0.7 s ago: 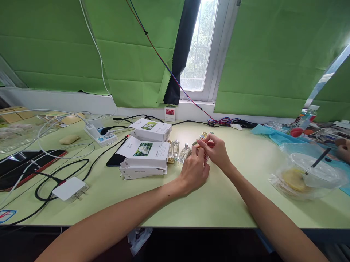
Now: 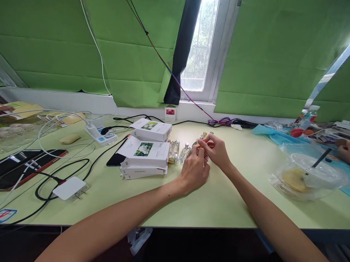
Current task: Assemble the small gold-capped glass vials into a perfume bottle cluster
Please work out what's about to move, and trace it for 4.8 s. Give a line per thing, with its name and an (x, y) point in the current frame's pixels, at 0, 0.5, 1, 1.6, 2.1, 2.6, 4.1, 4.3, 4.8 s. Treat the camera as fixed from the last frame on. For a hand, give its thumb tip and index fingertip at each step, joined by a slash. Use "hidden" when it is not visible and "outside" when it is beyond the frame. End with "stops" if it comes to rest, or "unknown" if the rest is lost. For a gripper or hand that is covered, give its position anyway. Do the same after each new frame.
left hand: (204, 163)/(207, 155) (203, 162)/(207, 155) (203, 163)/(207, 152) (203, 164)/(208, 154) (203, 164)/(208, 154) (204, 164)/(207, 153) (206, 163)/(208, 162) (210, 170)/(210, 171) (210, 173)/(211, 174)
right hand: (197, 140)/(204, 145) (196, 140)/(205, 146) (198, 140)/(203, 145) (199, 141)/(202, 146) (198, 141)/(202, 146) (198, 140)/(201, 145) (205, 142)/(205, 146) stops

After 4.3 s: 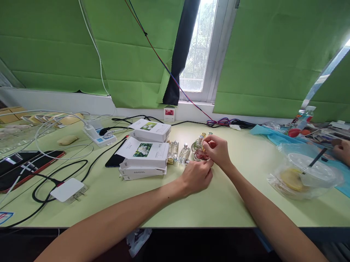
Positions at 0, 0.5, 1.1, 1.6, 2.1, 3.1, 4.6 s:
left hand: (209, 170)/(209, 171) (209, 173)/(210, 175) (209, 175)/(209, 176) (209, 174)/(209, 176) (209, 175)/(210, 176) (213, 181)/(213, 183) (214, 183)/(212, 187)
right hand: (205, 143)/(205, 146) (206, 142)/(206, 146) (204, 142)/(204, 146) (201, 140)/(202, 145) (198, 141)/(199, 144) (197, 141)/(198, 142) (189, 153)/(183, 149)

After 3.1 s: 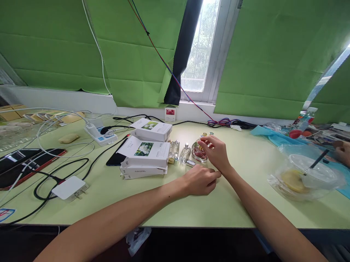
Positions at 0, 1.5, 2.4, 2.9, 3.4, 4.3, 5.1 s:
right hand: (198, 141)/(199, 142) (190, 153)/(184, 149) (190, 154)/(183, 149) (191, 154)/(185, 151) (191, 154)/(188, 153) stops

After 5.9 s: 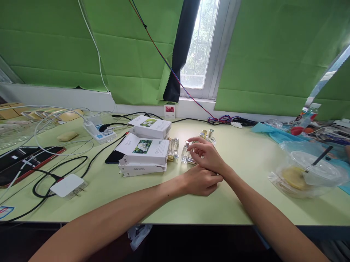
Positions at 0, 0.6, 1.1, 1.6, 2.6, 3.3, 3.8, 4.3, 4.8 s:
left hand: (215, 181)/(213, 184) (215, 181)/(213, 184) (215, 181)/(213, 185) (215, 181)/(213, 185) (215, 182)/(214, 185) (215, 182)/(214, 185) (216, 182)/(213, 185) (219, 183)/(217, 189) (198, 147)/(194, 140)
right hand: (192, 153)/(188, 155) (192, 152)/(188, 153) (192, 152)/(188, 153) (191, 152)/(188, 153) (191, 151)/(188, 152) (191, 151)/(183, 150) (191, 152)/(183, 151) (194, 147)/(188, 146) (201, 142)/(196, 143)

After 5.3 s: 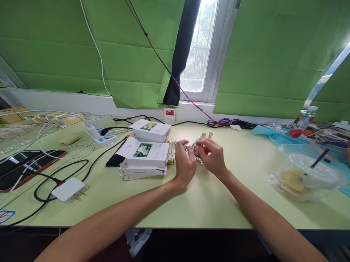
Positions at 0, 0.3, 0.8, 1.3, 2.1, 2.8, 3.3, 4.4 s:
right hand: (200, 146)/(195, 147) (199, 147)/(194, 149) (198, 147)/(193, 150) (195, 147)/(190, 147) (193, 150)/(187, 148) (193, 151)/(189, 152) stops

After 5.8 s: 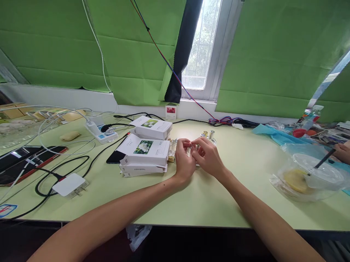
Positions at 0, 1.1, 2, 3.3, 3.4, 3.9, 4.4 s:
left hand: (195, 147)/(191, 144) (197, 147)/(191, 144) (187, 143)/(189, 145) (189, 144)/(190, 143) (190, 144)/(190, 142) (210, 167)/(216, 163) (217, 178)/(220, 180)
right hand: (194, 148)/(190, 148) (196, 146)/(193, 145) (197, 156)/(197, 159) (197, 161)/(198, 169) (197, 161)/(199, 168) unknown

